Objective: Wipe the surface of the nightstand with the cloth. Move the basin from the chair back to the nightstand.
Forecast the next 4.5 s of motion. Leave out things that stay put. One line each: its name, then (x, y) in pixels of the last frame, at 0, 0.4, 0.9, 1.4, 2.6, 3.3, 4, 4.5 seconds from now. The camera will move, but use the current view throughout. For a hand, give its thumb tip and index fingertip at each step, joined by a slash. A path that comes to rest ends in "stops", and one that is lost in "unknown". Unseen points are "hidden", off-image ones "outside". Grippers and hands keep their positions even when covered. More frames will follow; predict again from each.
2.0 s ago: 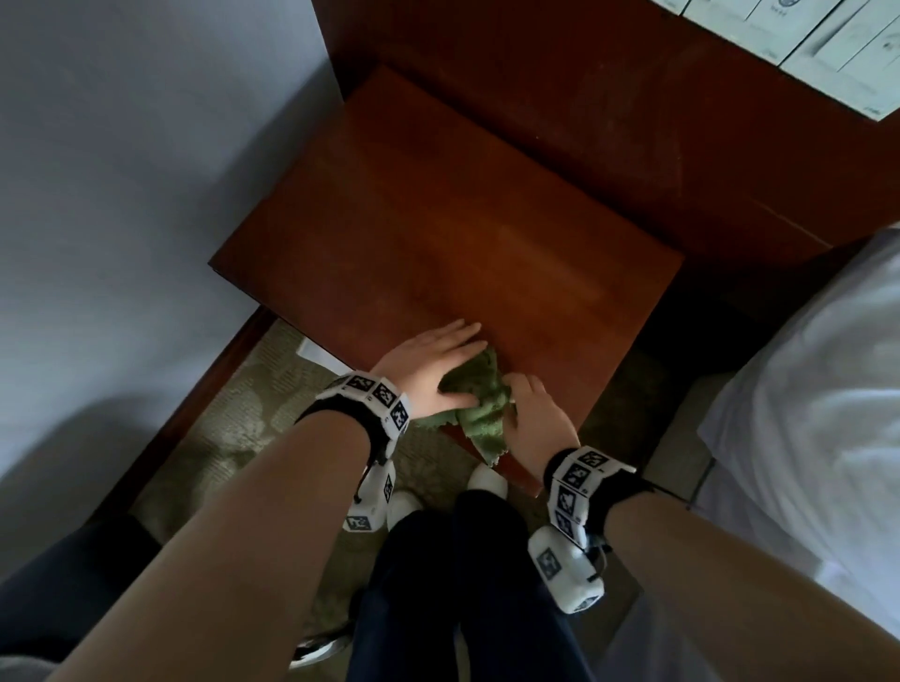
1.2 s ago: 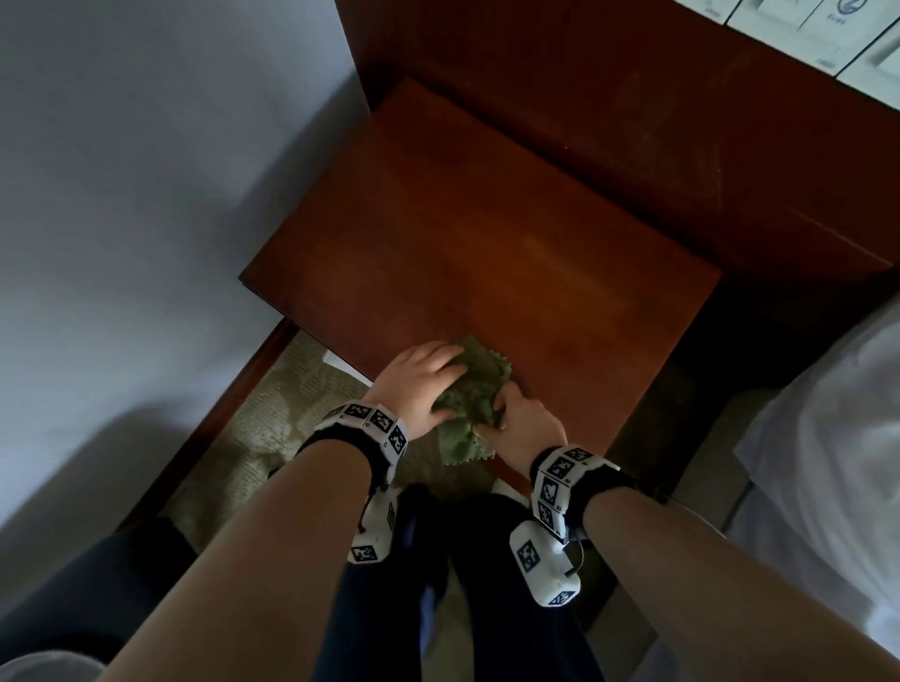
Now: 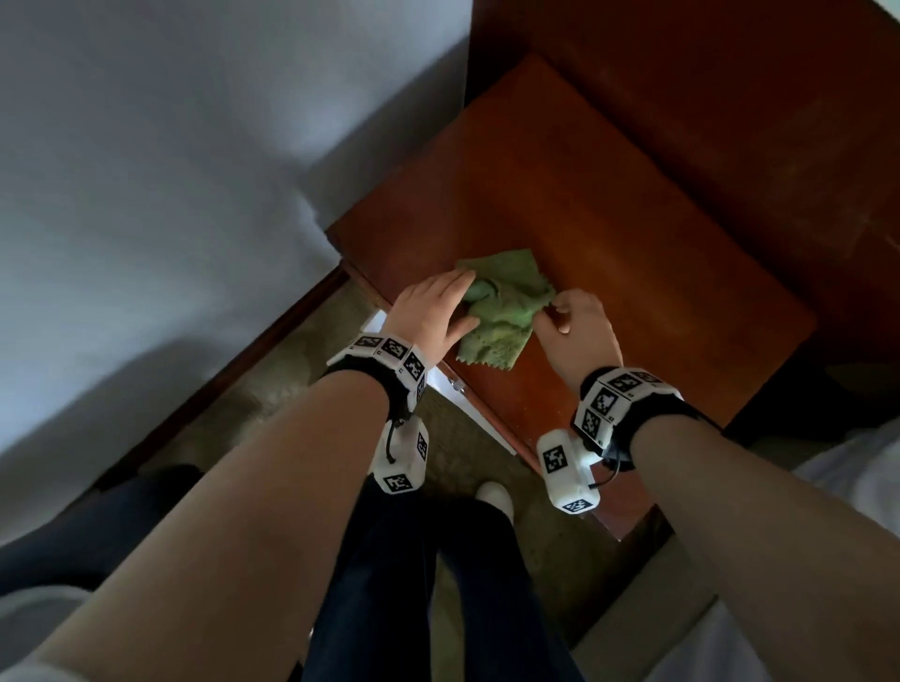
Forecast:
round metal basin: (35, 626) (35, 626) (35, 626) (35, 626) outside (151, 575) (268, 494) (507, 467)
left hand: (476, 315)/(470, 267) (385, 386)/(361, 337) (230, 557)/(198, 523) outside outside (9, 668)/(14, 637) (115, 536)/(108, 502) (299, 459)/(283, 431)
right hand: (536, 313)/(550, 301) (466, 355)/(475, 313) (287, 502)/(280, 452) (95, 665)/(81, 606) (107, 597)/(131, 571) (236, 498)/(249, 487) (400, 439)/(412, 421) (728, 443)/(715, 419)

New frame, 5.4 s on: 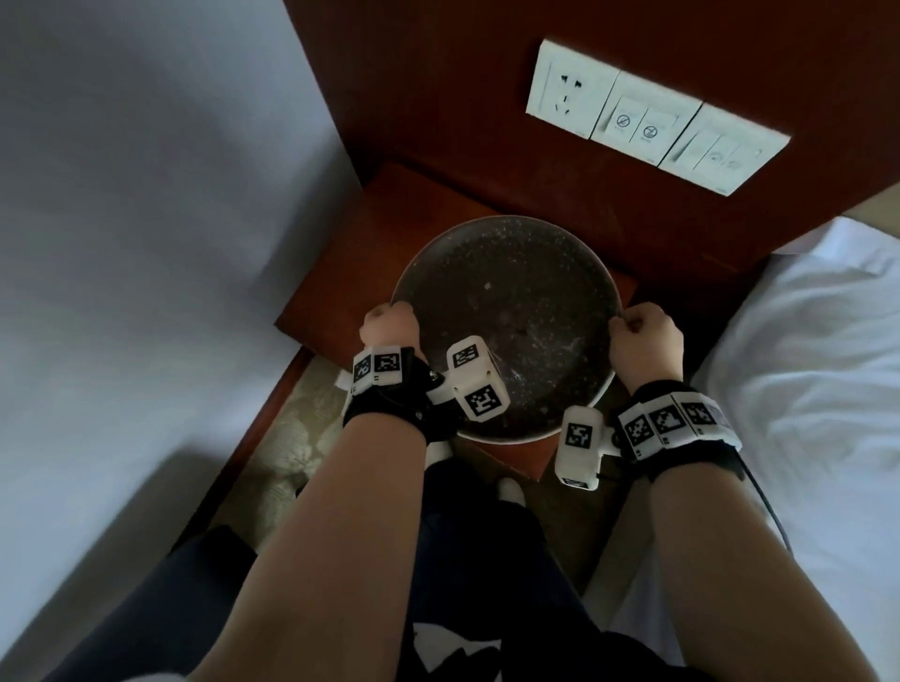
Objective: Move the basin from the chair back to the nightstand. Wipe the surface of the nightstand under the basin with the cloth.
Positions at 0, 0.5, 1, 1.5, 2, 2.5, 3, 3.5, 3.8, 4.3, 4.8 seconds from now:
green cloth: (401, 333) (401, 333) (401, 333) (401, 333) (401, 333) (401, 333) (401, 333) (413, 338) (413, 344) (381, 334) (339, 308)
round metal basin: (508, 328) (537, 312) (565, 303) (557, 305) stops
left hand: (414, 307)/(399, 306) (459, 281)/(440, 281) (470, 274)/(462, 276) (493, 280)/(482, 283) (492, 277)/(474, 274) (483, 282)/(473, 286) (407, 325)/(403, 321) (400, 325)/(390, 299) (404, 353)/(395, 308) (358, 339)/(363, 308) (314, 314)/(318, 285)
right hand: (620, 316)/(619, 314) (644, 319)/(643, 317) (655, 305)/(655, 311) (632, 310)/(631, 318) (627, 320)/(623, 327) (617, 316)/(635, 313) (515, 294)/(506, 284) (419, 351)/(424, 301) (418, 356)/(420, 308) (377, 338)/(385, 311) (334, 311)/(338, 288)

